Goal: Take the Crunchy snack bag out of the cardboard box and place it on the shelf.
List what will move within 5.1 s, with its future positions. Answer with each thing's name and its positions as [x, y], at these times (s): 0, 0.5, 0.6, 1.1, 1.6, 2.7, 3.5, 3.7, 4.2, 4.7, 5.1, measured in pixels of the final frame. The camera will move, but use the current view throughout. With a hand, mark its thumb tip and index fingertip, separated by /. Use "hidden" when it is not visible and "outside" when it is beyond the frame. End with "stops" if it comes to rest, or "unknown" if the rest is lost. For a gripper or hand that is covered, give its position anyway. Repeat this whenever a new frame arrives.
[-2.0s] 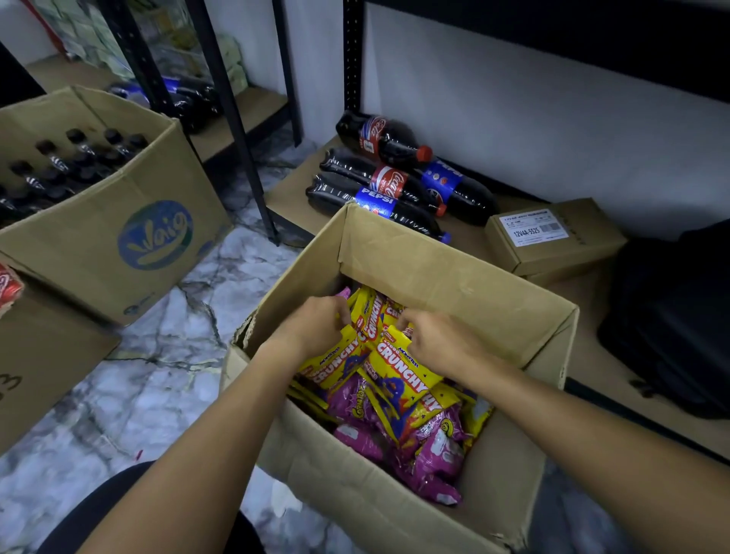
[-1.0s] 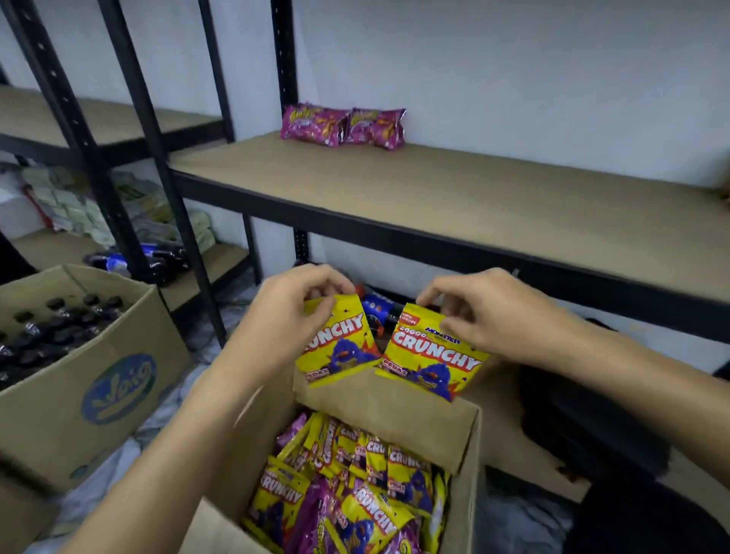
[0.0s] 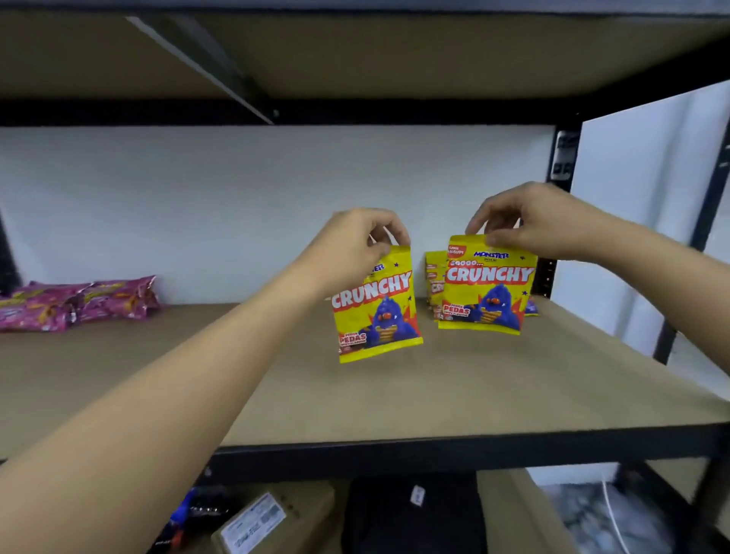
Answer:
yellow Crunchy snack bag: [374, 305] [441, 301] [441, 303] [451, 308] [458, 311] [464, 306] [461, 306] [461, 306] [460, 305] [468, 297] [468, 297]
yellow Crunchy snack bag: [487, 286] [558, 292] [555, 293] [541, 298] [538, 301] [528, 297] [516, 295] [518, 295] [524, 291] [516, 296] hidden
left hand: [384, 242]/[407, 244] [462, 249]/[478, 254] [461, 253]/[478, 257] [468, 258]/[480, 260] [473, 271]/[478, 269] [480, 311]/[479, 282] [474, 311]/[476, 283] [476, 311]/[477, 282] [458, 298]/[460, 270] [317, 317]/[315, 290] [114, 391]/[119, 349]
right hand: [487, 239]/[470, 236] [542, 255]/[524, 257] [537, 258]/[520, 261] [532, 266]/[509, 263] [530, 270]/[509, 266] [511, 300]/[498, 270] [510, 315]/[496, 279] [508, 315]/[497, 278] [498, 296]/[489, 275] [371, 301]/[360, 277] [189, 372]/[183, 335]

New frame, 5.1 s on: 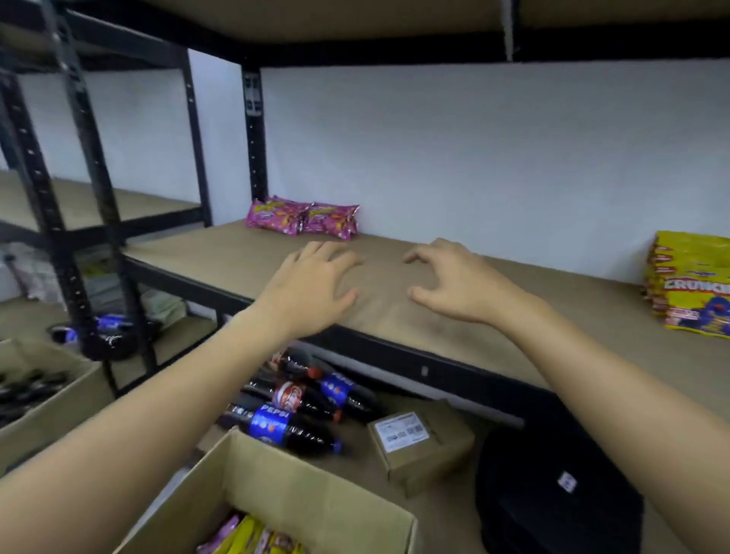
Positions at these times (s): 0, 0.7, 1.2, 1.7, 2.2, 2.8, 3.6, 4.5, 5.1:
yellow Crunchy snack bag: hidden hidden outside outside outside outside [192, 533] [294, 290] [436, 301]
yellow Crunchy snack bag: hidden hidden hidden hidden outside outside [279, 525] [404, 332] [533, 339]
left hand: [357, 288]/[359, 257] [192, 492]/[204, 464] [226, 542]/[224, 538] outside/[222, 553] outside/[222, 550] outside/[212, 538] [187, 504]/[204, 494] [297, 224]/[317, 215] [414, 267]/[423, 257]
right hand: [410, 290]/[404, 259] [251, 518]/[243, 482] outside outside outside outside/[250, 551] [267, 483]/[258, 474] [395, 270]/[386, 257] [533, 274]/[525, 271]

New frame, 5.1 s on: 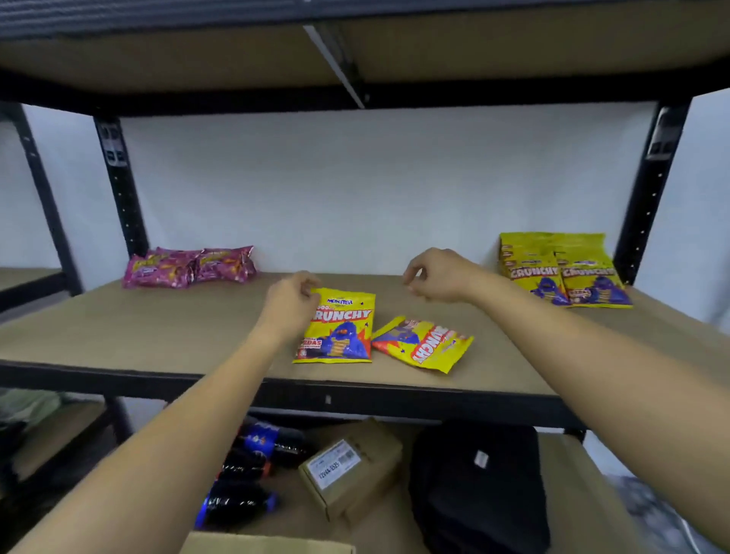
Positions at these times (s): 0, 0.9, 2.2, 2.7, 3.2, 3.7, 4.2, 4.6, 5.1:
yellow Crunchy snack bag: [338, 327] [356, 335] [414, 293] [529, 286] [559, 288] [557, 289] [568, 289] stops
yellow Crunchy snack bag: [423, 343] [432, 339] [506, 282] [623, 277] [626, 290] [605, 291] stops
left hand: [312, 299]/[319, 288] [351, 326]/[360, 323] [408, 262]/[417, 252] [526, 248]/[533, 239] [541, 260]/[549, 254] [535, 258]/[539, 253] [567, 285]/[554, 258] [565, 300]/[553, 262] [563, 300]/[551, 264]
right hand: [412, 287]/[407, 286] [458, 320]/[470, 329] [515, 234]/[507, 234] [632, 234]/[621, 235] [627, 253]/[612, 256] [600, 254]/[582, 257] [588, 302]/[577, 261] [587, 306]/[580, 263] [584, 307]/[576, 264]

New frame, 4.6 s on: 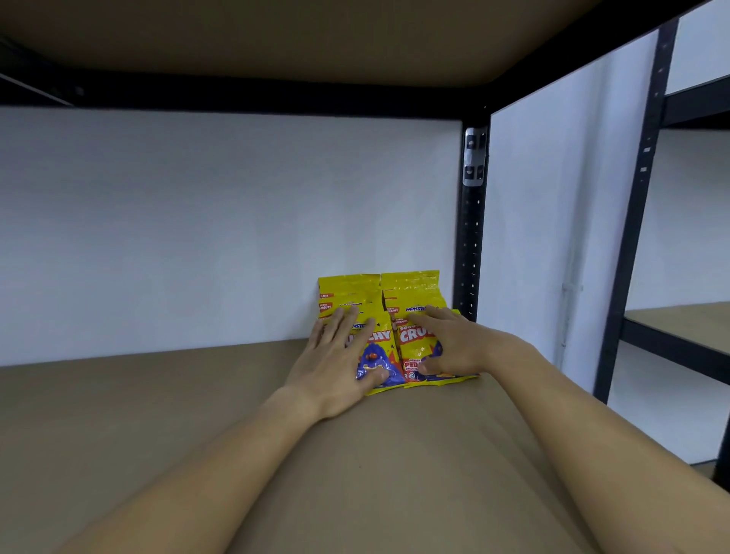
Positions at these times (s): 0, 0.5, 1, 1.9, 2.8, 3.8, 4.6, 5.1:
yellow Crunchy snack bag: [373, 355] [373, 355] [371, 358] [355, 362] stops
yellow Crunchy snack bag: [428, 347] [427, 348] [430, 349] [439, 320] stops
left hand: [386, 366]/[372, 313] [384, 366]/[371, 316] [379, 355]/[371, 310] outside unknown
right hand: [416, 367]/[408, 308] [413, 370]/[404, 310] [412, 336]/[412, 296] outside/[21, 416] unknown

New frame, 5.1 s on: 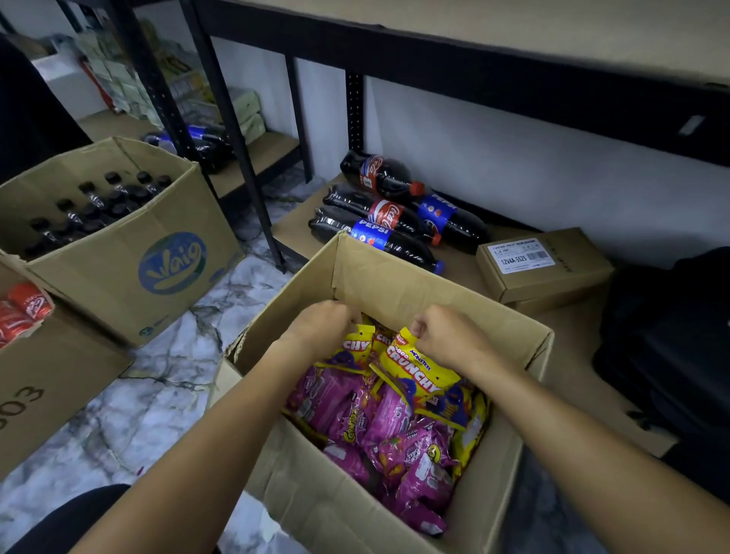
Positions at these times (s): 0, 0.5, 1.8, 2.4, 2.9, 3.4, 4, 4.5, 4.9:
yellow Crunchy snack bag: [351, 348] [345, 308] outside outside outside outside outside outside outside
yellow Crunchy snack bag: [414, 369] [455, 320] outside outside outside outside outside outside outside
left hand: [353, 323]/[354, 322] [373, 278]/[356, 273] outside outside outside outside outside outside outside
right hand: [426, 341]/[418, 343] [454, 284]/[439, 278] outside outside outside outside outside outside outside

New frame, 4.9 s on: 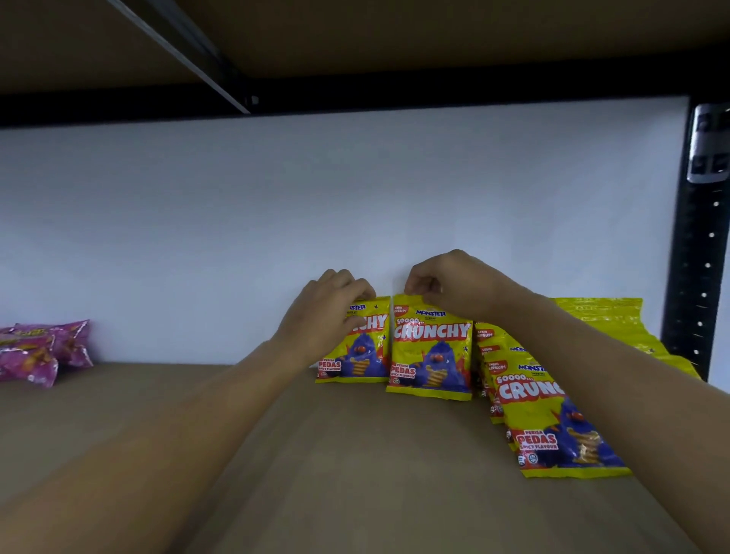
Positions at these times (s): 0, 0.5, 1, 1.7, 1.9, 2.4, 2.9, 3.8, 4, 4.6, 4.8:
yellow Crunchy snack bag: [431, 347] [429, 348] [417, 353] [417, 353] [417, 353] hidden hidden hidden hidden hidden hidden
left hand: [368, 315]/[371, 293] [341, 326]/[341, 296] [286, 332]/[292, 310] unknown
right hand: [427, 294]/[409, 292] [414, 297]/[402, 291] [349, 340]/[348, 327] outside unknown

